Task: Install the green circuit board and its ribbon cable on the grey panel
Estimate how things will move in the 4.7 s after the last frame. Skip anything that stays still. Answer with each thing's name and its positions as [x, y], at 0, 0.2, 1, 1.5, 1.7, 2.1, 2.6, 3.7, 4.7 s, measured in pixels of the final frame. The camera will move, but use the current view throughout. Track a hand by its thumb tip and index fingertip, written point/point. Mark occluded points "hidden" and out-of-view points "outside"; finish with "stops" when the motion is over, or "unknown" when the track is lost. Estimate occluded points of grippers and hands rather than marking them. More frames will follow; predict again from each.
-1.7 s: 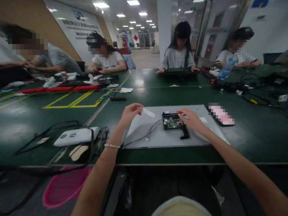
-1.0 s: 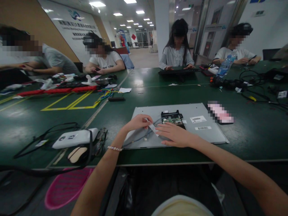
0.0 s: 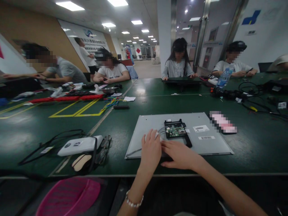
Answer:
long white tape strip: [158, 136] [158, 135] [158, 138] [157, 137] [157, 137] [156, 137] hidden [156, 135] [148, 130]
small white tape piece: [188, 131] [188, 131] [188, 131] [188, 131] [188, 131] [188, 131] [188, 131] [187, 128] [194, 118]
left hand: [159, 142]/[162, 136] [158, 139]/[159, 133] [157, 143]/[157, 134] [157, 143]/[157, 136] [156, 143]/[157, 135] [157, 143]/[157, 136] [158, 140]/[157, 135] [162, 144]/[164, 143] [150, 137]/[152, 138]
right hand: [162, 166]/[158, 148] [164, 166]/[158, 145] [164, 163]/[157, 148] [165, 163]/[157, 149] [164, 163]/[157, 149] [165, 163]/[157, 149] [166, 160]/[158, 153] [190, 129]/[186, 126] [193, 119]/[191, 117]

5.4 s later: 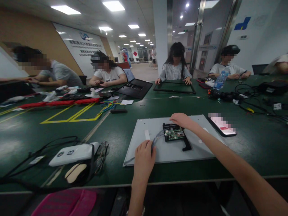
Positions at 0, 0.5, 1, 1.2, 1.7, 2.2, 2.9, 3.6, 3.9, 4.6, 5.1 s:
small white tape piece: [191, 119] [189, 118] [189, 118] [189, 118] [189, 118] [189, 118] [189, 118] hidden hidden hidden [197, 121]
small white tape piece: [171, 121] [192, 117] [191, 118] [191, 118] [191, 118] [191, 118] [191, 117] hidden hidden [167, 123] [169, 122]
left hand: [154, 147]/[154, 142] [154, 147]/[154, 140] [154, 149]/[153, 141] [154, 148]/[153, 141] [154, 149]/[153, 141] [155, 148]/[153, 140] [183, 147]/[182, 135] stops
right hand: [173, 120]/[171, 121] [193, 118]/[190, 115] [194, 119]/[191, 116] [193, 118]/[190, 117] [191, 119]/[189, 117] [191, 120]/[190, 119] [192, 120]/[189, 120] [184, 119]/[181, 118] [170, 121]/[170, 122] [169, 123]/[169, 124] [198, 124]/[195, 122]

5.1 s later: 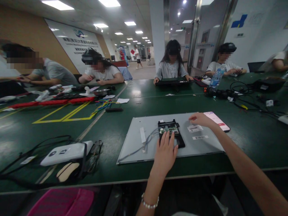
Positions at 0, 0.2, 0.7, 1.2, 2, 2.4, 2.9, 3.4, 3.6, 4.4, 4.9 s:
long white tape strip: [143, 134] [143, 134] [143, 134] [143, 134] [143, 134] [143, 134] [144, 135] [147, 129] [151, 136] [152, 139] [153, 141]
small white tape piece: [191, 119] [191, 126] [186, 127] [182, 128] [181, 128] hidden hidden hidden hidden hidden hidden
left hand: [176, 146]/[175, 133] [176, 145]/[175, 133] [176, 145]/[176, 133] [189, 139]/[185, 129] [188, 141]/[184, 132] [170, 133]/[168, 125] [143, 130]/[145, 126] [142, 123]/[143, 124] [148, 130]/[147, 131] [146, 135]/[147, 134] [152, 138]/[153, 136]
right hand: [192, 121]/[189, 120] [194, 127]/[190, 124] [188, 127]/[186, 127] [184, 129]/[181, 130] [183, 132]/[180, 131] [181, 123]/[179, 124] [176, 126]/[174, 127] [175, 128]/[171, 128] [169, 137]/[162, 131] [160, 158]/[154, 148] [160, 156]/[154, 149]

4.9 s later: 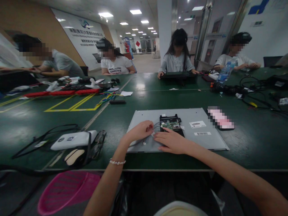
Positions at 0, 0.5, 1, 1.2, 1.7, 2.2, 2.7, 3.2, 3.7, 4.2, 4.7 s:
long white tape strip: [153, 134] [154, 135] [154, 136] [154, 134] [154, 134] [148, 127] [145, 127] [144, 123] stops
small white tape piece: hidden hidden hidden hidden [182, 127] [183, 128] [191, 118] hidden hidden hidden hidden
small white tape piece: [164, 115] [164, 115] [164, 115] [164, 115] [164, 115] [164, 115] [164, 115] [165, 115] [165, 115] [174, 115] [184, 114]
left hand: [152, 131]/[153, 129] [153, 132]/[152, 129] [152, 132]/[152, 128] [154, 132]/[153, 128] [151, 127]/[151, 125] [143, 121]/[147, 120] [143, 121]/[145, 117] [166, 118]/[165, 117] [166, 116]/[164, 116] [173, 110]/[172, 112] [181, 116]/[182, 117]
right hand: [159, 149]/[154, 142] [159, 148]/[155, 145] [162, 147]/[158, 147] [171, 130]/[164, 126] [185, 124]/[183, 122] [185, 126]/[183, 123] [191, 119]/[190, 116] [184, 120]/[182, 118] [184, 119]/[183, 117] [184, 119]/[183, 115] [186, 118]/[184, 112]

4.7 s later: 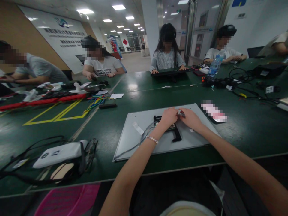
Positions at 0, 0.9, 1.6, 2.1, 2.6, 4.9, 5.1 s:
small white tape piece: [179, 112] [177, 114] [177, 114] [173, 114] hidden [167, 116] [167, 116]
left hand: [175, 115]/[176, 115] [164, 120]/[162, 112] [158, 134]/[162, 113] [159, 134]/[162, 115] [159, 135]/[162, 115] stops
right hand: [181, 116]/[179, 110] [181, 116]/[178, 111] [179, 115]/[178, 115] [174, 113]/[171, 113] [169, 116]/[167, 117] unknown

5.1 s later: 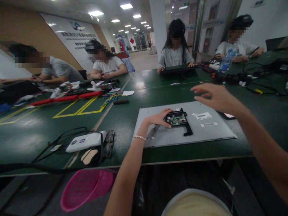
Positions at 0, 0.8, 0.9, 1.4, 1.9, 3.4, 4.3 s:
small white tape piece: [195, 115] [195, 114] [194, 115] [190, 115] [187, 118] stops
left hand: [171, 128]/[174, 110] [171, 128]/[174, 110] [171, 128]/[174, 110] [173, 128]/[176, 109] [185, 120]/[189, 118] [187, 122]/[189, 120] [187, 122]/[189, 120]
right hand: [195, 101]/[190, 96] [195, 114]/[194, 114] [195, 114]/[194, 114] [192, 115]/[189, 114] [188, 118]/[186, 117] [189, 118]/[187, 118] [190, 120]/[187, 119]

